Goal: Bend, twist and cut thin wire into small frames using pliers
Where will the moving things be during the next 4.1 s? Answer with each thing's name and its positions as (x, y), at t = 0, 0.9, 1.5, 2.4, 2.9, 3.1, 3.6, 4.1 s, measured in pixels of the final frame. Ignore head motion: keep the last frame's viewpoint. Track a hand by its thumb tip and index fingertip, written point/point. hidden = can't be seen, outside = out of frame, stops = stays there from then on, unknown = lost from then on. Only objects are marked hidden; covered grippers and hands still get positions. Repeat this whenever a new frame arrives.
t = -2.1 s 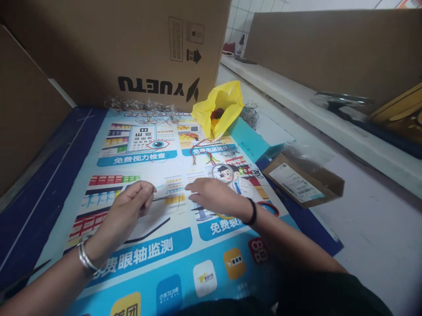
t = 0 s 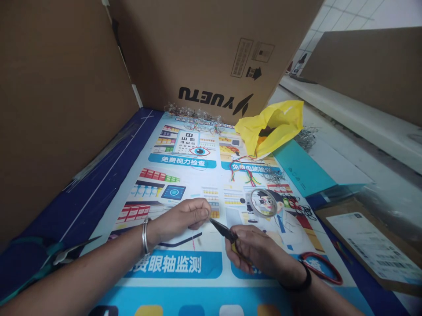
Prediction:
yellow-handled needle-nose pliers: (230, 235) (235, 233) (236, 226) (232, 217) (227, 217) (223, 215) stops
left hand: (210, 210)/(206, 220) (213, 212)/(210, 222) (214, 210)/(212, 225) (208, 200)/(205, 212) (212, 207)/(210, 216) stops
right hand: (236, 230)/(231, 254) (239, 238)/(231, 231) (239, 231)/(233, 225) (244, 224)/(233, 219) (231, 214)/(225, 215) (227, 216)/(222, 220) (226, 217)/(218, 213) (226, 219)/(218, 215)

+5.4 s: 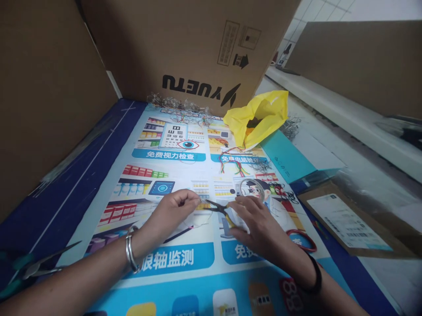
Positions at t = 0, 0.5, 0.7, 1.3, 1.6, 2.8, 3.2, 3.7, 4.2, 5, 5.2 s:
yellow-handled needle-nose pliers: (225, 212) (223, 205) (230, 202) (221, 206) (219, 205) stops
thin silver wire piece: (202, 207) (203, 203) (203, 203) (198, 199) stops
right hand: (232, 224)/(227, 205) (228, 214)/(224, 206) (229, 210)/(228, 202) (223, 217)/(222, 201) (223, 215)/(222, 201) (227, 212)/(220, 197) (228, 212)/(220, 196) (233, 212)/(220, 197) (231, 213)/(219, 196) (232, 216)/(220, 201) (234, 215)/(221, 200)

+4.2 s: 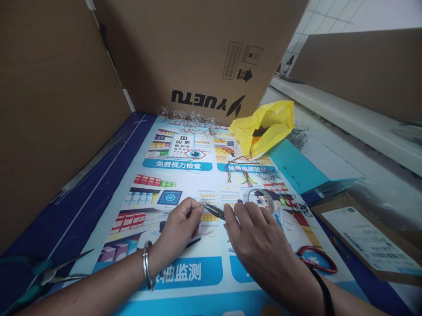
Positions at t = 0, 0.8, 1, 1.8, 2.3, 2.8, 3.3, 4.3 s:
thin silver wire piece: (204, 208) (206, 210) (206, 210) (206, 210) (207, 215) (207, 217) stops
left hand: (204, 206)/(200, 217) (205, 207)/(202, 218) (205, 208)/(202, 219) (204, 211)/(203, 218) (201, 215)/(204, 222) (200, 217)/(201, 227) stops
right hand: (240, 226)/(227, 207) (241, 229)/(228, 212) (243, 228)/(229, 212) (240, 226)/(233, 214) (248, 227)/(238, 222) (249, 232)/(240, 228) (246, 232)/(242, 235) (242, 235)/(240, 234)

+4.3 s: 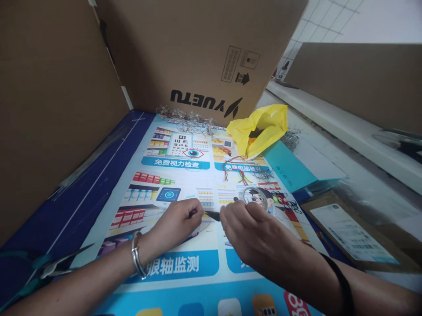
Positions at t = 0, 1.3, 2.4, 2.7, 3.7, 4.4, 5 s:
yellow-handled needle-nose pliers: (218, 217) (218, 218) (222, 221) (223, 222) (225, 208) (228, 207) (227, 219)
thin silver wire piece: (204, 213) (204, 215) (206, 219) (206, 220) (201, 203) (205, 203) (207, 211)
left hand: (199, 213)/(197, 222) (200, 214)/(198, 223) (200, 219)/(200, 228) (201, 218)/(202, 227) (197, 203)/(196, 212) (201, 202)/(199, 209) (203, 207)/(200, 214)
right hand: (238, 227)/(236, 227) (239, 228)/(237, 228) (241, 227)/(243, 233) (242, 224)/(242, 231) (230, 214)/(229, 208) (232, 206)/(226, 219) (232, 217)/(222, 228)

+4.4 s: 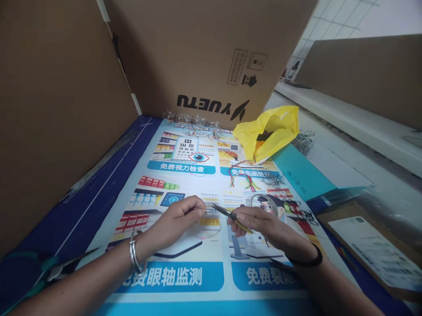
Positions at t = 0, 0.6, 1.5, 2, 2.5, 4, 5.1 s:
yellow-handled needle-nose pliers: (233, 217) (232, 230) (232, 233) (233, 235) (234, 237) (230, 225) (229, 220)
thin silver wire piece: (208, 211) (210, 220) (210, 229) (209, 231) (211, 234) (209, 226) (208, 218)
left hand: (205, 210)/(202, 218) (206, 216)/(203, 223) (207, 224)/(205, 228) (208, 224)/(205, 230) (208, 227)/(206, 234) (206, 224)/(204, 225) (207, 214)/(203, 221)
right hand: (238, 216)/(231, 229) (237, 228)/(227, 240) (235, 232)/(226, 241) (235, 232)/(227, 246) (237, 231)/(229, 247) (230, 231)/(230, 220) (228, 227)/(227, 217)

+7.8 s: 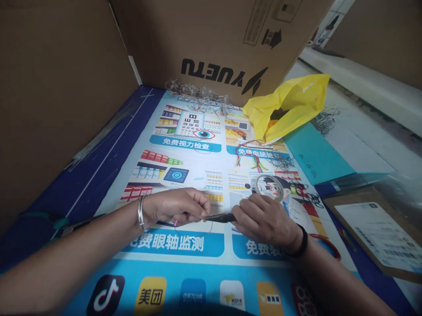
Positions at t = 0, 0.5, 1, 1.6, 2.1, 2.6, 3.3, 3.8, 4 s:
yellow-handled needle-nose pliers: (229, 217) (244, 191) (236, 200) (235, 203) (234, 204) (238, 203) (236, 203) stops
thin silver wire piece: (208, 216) (208, 190) (213, 196) stops
left hand: (210, 215)/(208, 217) (205, 190)/(203, 196) (206, 195)/(207, 201) (206, 198)/(206, 201) (206, 200)/(204, 204) (211, 194)/(211, 198) (209, 196)/(210, 199) stops
right hand: (234, 219)/(235, 214) (243, 197)/(243, 191) (238, 205)/(239, 203) (238, 208)/(240, 207) (238, 210)/(239, 209) (241, 206)/(243, 206) (239, 207)/(241, 207) stops

